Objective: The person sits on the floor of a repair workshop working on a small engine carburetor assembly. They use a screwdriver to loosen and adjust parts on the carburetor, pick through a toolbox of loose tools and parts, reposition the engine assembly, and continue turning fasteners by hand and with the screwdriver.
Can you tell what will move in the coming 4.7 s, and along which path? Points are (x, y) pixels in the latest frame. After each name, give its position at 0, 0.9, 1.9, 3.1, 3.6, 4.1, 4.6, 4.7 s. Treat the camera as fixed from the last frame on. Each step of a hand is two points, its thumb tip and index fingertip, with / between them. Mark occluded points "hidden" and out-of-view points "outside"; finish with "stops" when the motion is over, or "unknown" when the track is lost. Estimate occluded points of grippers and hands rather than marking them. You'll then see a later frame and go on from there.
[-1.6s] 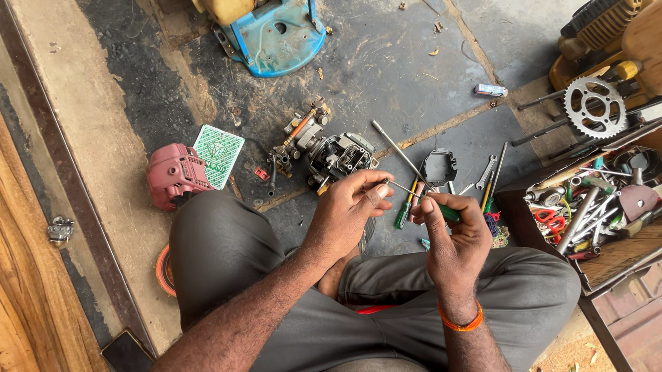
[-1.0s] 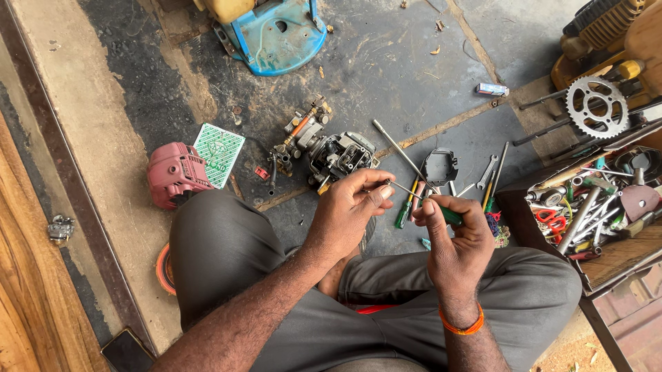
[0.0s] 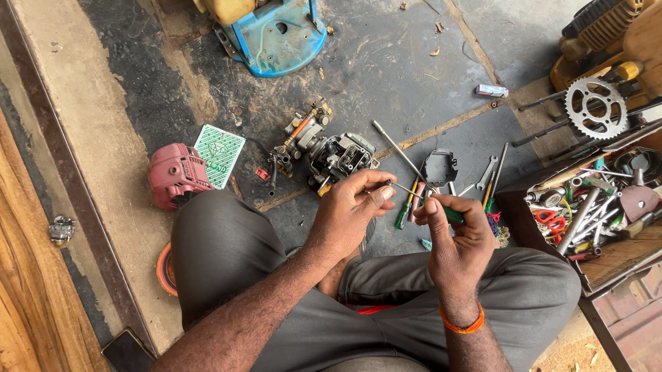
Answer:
small green-handled screwdriver: (435, 206) (440, 201) (443, 204) (413, 208) (405, 211) (397, 215) (388, 218) (388, 218)
tiny metal screw: (390, 183) (392, 184) (391, 187) (370, 170) hidden hidden hidden hidden
left hand: (387, 192)/(391, 183) (389, 193)/(392, 183) (388, 194)/(392, 184) (370, 177)/(374, 169) (489, 313)/(486, 309) (532, 338)/(538, 330) (398, 109)/(383, 97) (367, 108)/(352, 108)
right hand: (430, 205)/(435, 204) (433, 205)/(437, 204) (431, 207)/(435, 207) (407, 202)/(413, 198) (405, 212)/(412, 204) (407, 214)/(413, 208) (401, 212)/(410, 206) (395, 203)/(401, 200)

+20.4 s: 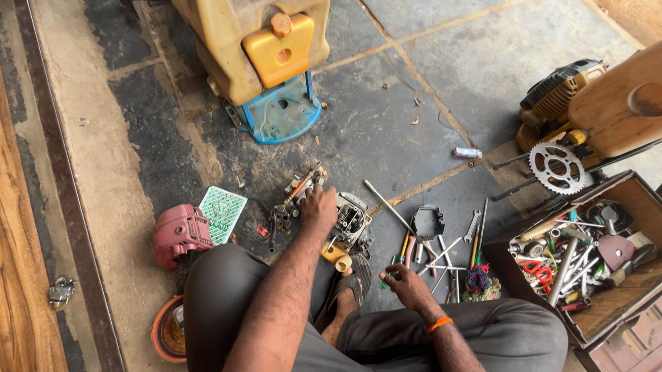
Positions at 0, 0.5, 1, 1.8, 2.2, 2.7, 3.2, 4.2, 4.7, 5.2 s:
left hand: (329, 210)/(329, 198) (313, 209)/(309, 210) (309, 208)/(309, 207) (315, 207)/(314, 199) (331, 200)/(322, 202) (329, 209)/(325, 208) (328, 213)/(327, 205) (331, 208)/(328, 199) stops
right hand: (381, 274)/(388, 271) (381, 275)/(389, 271) (380, 274)/(388, 270) (380, 274)/(388, 270) (380, 273)/(388, 269) (380, 274)/(388, 271) (380, 273)/(389, 270) (381, 275)/(389, 270) (360, 241)/(374, 213) (360, 241)/(379, 209)

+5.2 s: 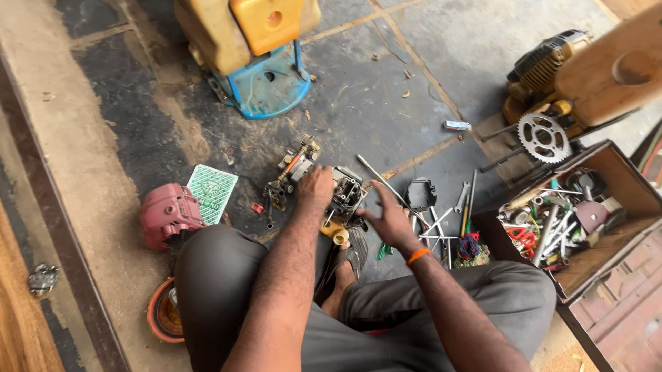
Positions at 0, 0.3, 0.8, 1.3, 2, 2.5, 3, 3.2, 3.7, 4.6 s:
short steel tube spanner: hidden hidden hidden hidden (434, 237) (457, 203) (489, 158) (397, 154) (340, 168) (459, 200)
left hand: (327, 183)/(324, 172) (358, 180)/(325, 165) (358, 209)/(334, 168) (356, 215)/(338, 174) (325, 192)/(322, 187) (322, 188)/(328, 184) (329, 189)/(333, 186) (331, 191)/(334, 182) (331, 198)/(328, 183) (334, 185)/(323, 186)
right hand: (358, 213)/(375, 182) (367, 289)/(379, 291) (388, 268)/(417, 250) (361, 239)/(366, 228) (441, 239)/(444, 237) (421, 232)/(423, 228) (490, 161)/(496, 155) (407, 162)/(397, 145) (335, 179)/(328, 173) (464, 182)/(469, 174)

